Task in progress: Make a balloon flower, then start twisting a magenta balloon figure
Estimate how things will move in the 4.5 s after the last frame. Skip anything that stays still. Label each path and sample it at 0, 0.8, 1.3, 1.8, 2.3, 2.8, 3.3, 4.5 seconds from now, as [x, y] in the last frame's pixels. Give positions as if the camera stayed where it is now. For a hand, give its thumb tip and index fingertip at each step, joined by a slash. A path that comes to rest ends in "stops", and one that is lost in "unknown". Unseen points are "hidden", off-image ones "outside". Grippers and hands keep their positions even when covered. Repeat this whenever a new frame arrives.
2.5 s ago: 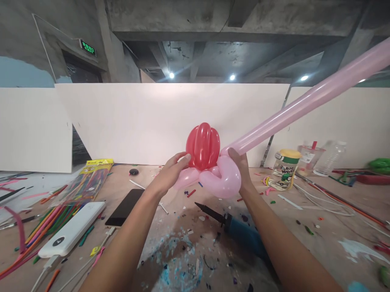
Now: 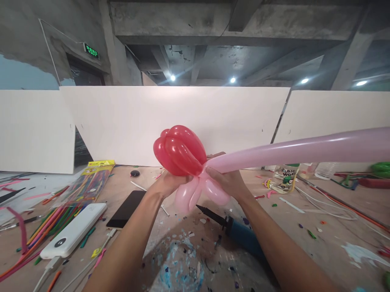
red and pink balloon flower: [200, 170] [201, 164] [205, 170] [210, 182] [211, 183] [213, 199] [202, 165] [200, 160]
left hand: [197, 177]/[197, 156] [208, 179]/[207, 164] unknown
right hand: [207, 171]/[209, 159] [206, 164]/[204, 160] [209, 166]/[208, 164] [209, 164]/[212, 157] [209, 165]/[214, 164] [214, 167]/[212, 173] [211, 156]/[208, 162] [205, 157]/[202, 158]

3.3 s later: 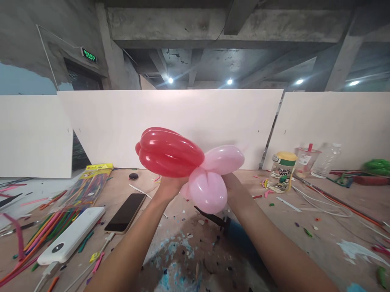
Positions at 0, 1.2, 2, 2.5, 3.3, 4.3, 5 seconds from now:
red and pink balloon flower: [198, 166] [197, 161] [204, 163] [198, 157] [193, 162] [204, 164] [203, 160]
left hand: [198, 173]/[194, 159] [199, 174]/[183, 156] [201, 187]/[194, 149] [193, 164]/[178, 165] [184, 158]/[177, 154] [194, 180]/[201, 162] [197, 170]/[184, 151]
right hand: [207, 158]/[204, 163] [202, 159]/[199, 160] [207, 161]/[212, 163] [207, 157]/[206, 158] [200, 177]/[200, 162] [211, 162]/[202, 155] [209, 158]/[199, 157]

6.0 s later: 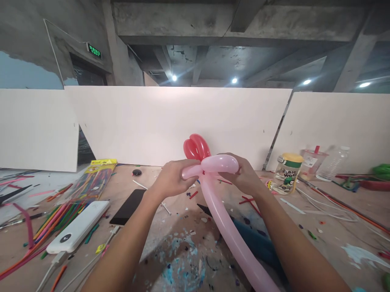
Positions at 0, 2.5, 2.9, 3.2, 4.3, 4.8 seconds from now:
red and pink balloon flower: [205, 167] [191, 187] [203, 198] [216, 191] [212, 166] [220, 161]
right hand: [218, 171]/[214, 160] [213, 173]/[210, 161] [214, 177]/[205, 165] [218, 161]/[215, 154] [240, 155]/[243, 149] [245, 152]/[243, 148]

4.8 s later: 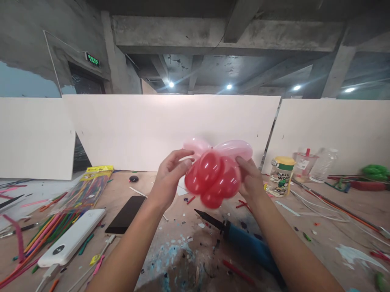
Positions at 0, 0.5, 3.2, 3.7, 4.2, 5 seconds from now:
red and pink balloon flower: [214, 166] [212, 188] hidden hidden [219, 189] [208, 194]
left hand: [191, 161]/[192, 155] [196, 166]/[194, 157] unknown
right hand: [238, 157]/[236, 153] [215, 181]/[208, 172] unknown

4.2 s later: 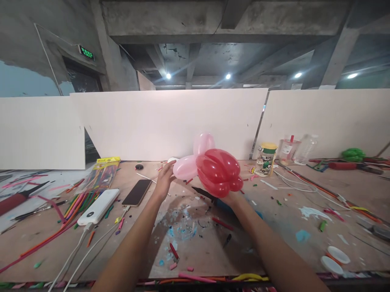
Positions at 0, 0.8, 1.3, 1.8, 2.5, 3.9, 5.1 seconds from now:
red and pink balloon flower: [209, 166] [201, 170] [204, 167] [203, 170] [200, 170] [201, 160] [223, 143]
left hand: [175, 167]/[177, 160] [176, 175]/[180, 165] [179, 177]/[182, 169] [177, 176]/[181, 171] [175, 175]/[179, 167] [177, 175]/[182, 174] [189, 184]/[183, 177]

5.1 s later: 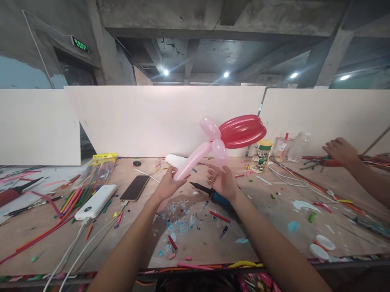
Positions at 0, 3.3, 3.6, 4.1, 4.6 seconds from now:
red and pink balloon flower: [221, 140] [345, 148] stops
blue balloon hand pump: [219, 199] [219, 199] [222, 193] [240, 185] [241, 186]
left hand: [188, 179]/[182, 172] [187, 197]/[189, 200] [184, 206]/[189, 205] [184, 207]/[187, 207] [174, 193]/[175, 193]

